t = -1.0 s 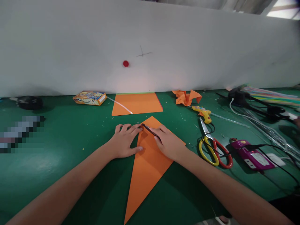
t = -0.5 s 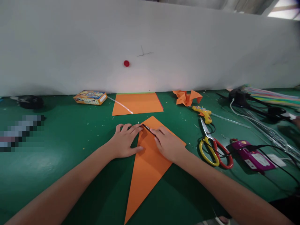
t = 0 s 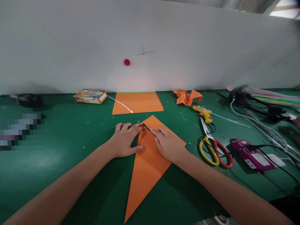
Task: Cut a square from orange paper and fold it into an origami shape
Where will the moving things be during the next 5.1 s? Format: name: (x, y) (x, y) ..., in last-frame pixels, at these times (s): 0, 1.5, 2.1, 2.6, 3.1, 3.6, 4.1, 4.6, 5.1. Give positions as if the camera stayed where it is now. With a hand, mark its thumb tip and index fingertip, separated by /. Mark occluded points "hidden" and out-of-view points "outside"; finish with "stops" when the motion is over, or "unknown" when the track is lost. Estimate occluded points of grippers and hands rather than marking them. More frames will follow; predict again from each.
left hand: (144, 146)/(144, 128) (144, 147)/(144, 128) (144, 147)/(145, 128) (144, 146)/(144, 128) (144, 146)/(144, 127) (144, 146)/(144, 127) (144, 146)/(144, 128) (143, 144)/(144, 128) (142, 134)/(144, 130)

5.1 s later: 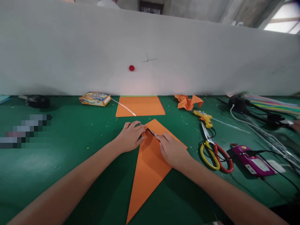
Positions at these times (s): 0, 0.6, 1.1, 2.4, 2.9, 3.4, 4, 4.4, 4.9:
orange utility knife: (154, 134) (154, 135) (153, 134) (155, 135) (156, 136) (156, 136) (157, 137) stops
right hand: (162, 144)/(155, 135) (161, 143)/(156, 135) (161, 144)/(155, 135) (162, 144)/(156, 136) (163, 144)/(157, 136) (163, 145)/(157, 137) (164, 147)/(158, 139) (165, 147)/(159, 140) (166, 148)/(160, 141)

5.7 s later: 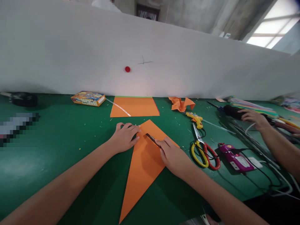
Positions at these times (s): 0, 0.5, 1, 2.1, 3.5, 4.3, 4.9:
orange utility knife: (154, 140) (154, 140) (155, 141) (157, 144) (159, 145) stops
right hand: (161, 148)/(155, 142) (161, 149)/(155, 142) (162, 149)/(156, 142) (165, 153)/(158, 145) (167, 156)/(160, 148) stops

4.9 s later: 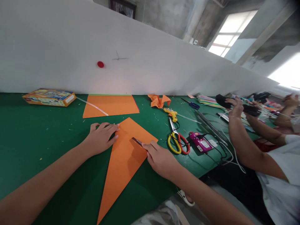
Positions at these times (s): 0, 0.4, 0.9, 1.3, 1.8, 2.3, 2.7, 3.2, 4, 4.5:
orange utility knife: (141, 144) (142, 145) (143, 146) (144, 147) (146, 148) (147, 150) (149, 151) (150, 152) (152, 154) (154, 156)
right hand: (148, 153)/(141, 146) (150, 154)/(143, 147) (151, 155)/(144, 148) (152, 156)/(145, 148) (154, 158)/(147, 150) (156, 159)/(148, 151) (158, 160)/(149, 152) (160, 161)/(151, 154) (163, 163)/(153, 156) (165, 166)/(155, 157)

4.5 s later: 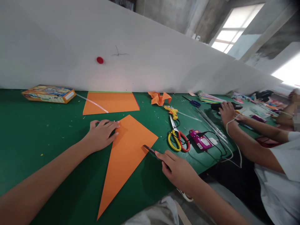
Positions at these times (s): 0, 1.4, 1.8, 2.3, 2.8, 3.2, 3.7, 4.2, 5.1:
orange utility knife: (154, 153) (159, 154) (162, 157) (178, 152) (172, 137) (152, 114) (152, 113) (154, 119) (157, 122)
orange paper folded into a triangle: (121, 164) (121, 164) (121, 164) (121, 164) (121, 164) (117, 155) (114, 156) (105, 161) (104, 162)
right hand: (165, 162)/(155, 154) (169, 164)/(159, 156) (173, 168)/(161, 159) (179, 158)/(173, 150) (175, 139)/(180, 126) (155, 121)/(152, 107) (156, 127)/(148, 114) (155, 125)/(154, 110) (159, 125)/(156, 116)

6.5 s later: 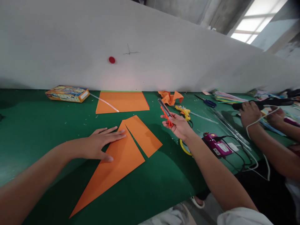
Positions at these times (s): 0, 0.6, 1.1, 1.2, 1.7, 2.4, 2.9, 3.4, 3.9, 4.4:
orange utility knife: (167, 114) (161, 122) stops
orange paper folded into a triangle: (115, 164) (115, 165) (113, 166) (116, 167) (118, 165) (114, 168) (113, 168) (113, 168) (113, 170) (109, 173)
orange paper strip: (144, 136) (144, 136) (145, 145) (147, 148) stops
left hand: (115, 160)/(126, 135) (124, 137)/(123, 123) (122, 139)/(122, 126) (122, 139)/(122, 126) (122, 139)/(122, 127) (123, 140)/(122, 126) (122, 140)/(123, 127) (122, 141)/(123, 127) (123, 141)/(124, 127) (119, 142)/(124, 129)
right hand: (167, 118)/(167, 115) (164, 128)/(158, 121) (133, 131)/(128, 123) (131, 130)/(126, 123) (132, 130)/(128, 123) (132, 130)/(127, 123) (133, 130)/(128, 123) (133, 130)/(128, 123) (134, 131)/(130, 125) (135, 130)/(130, 128)

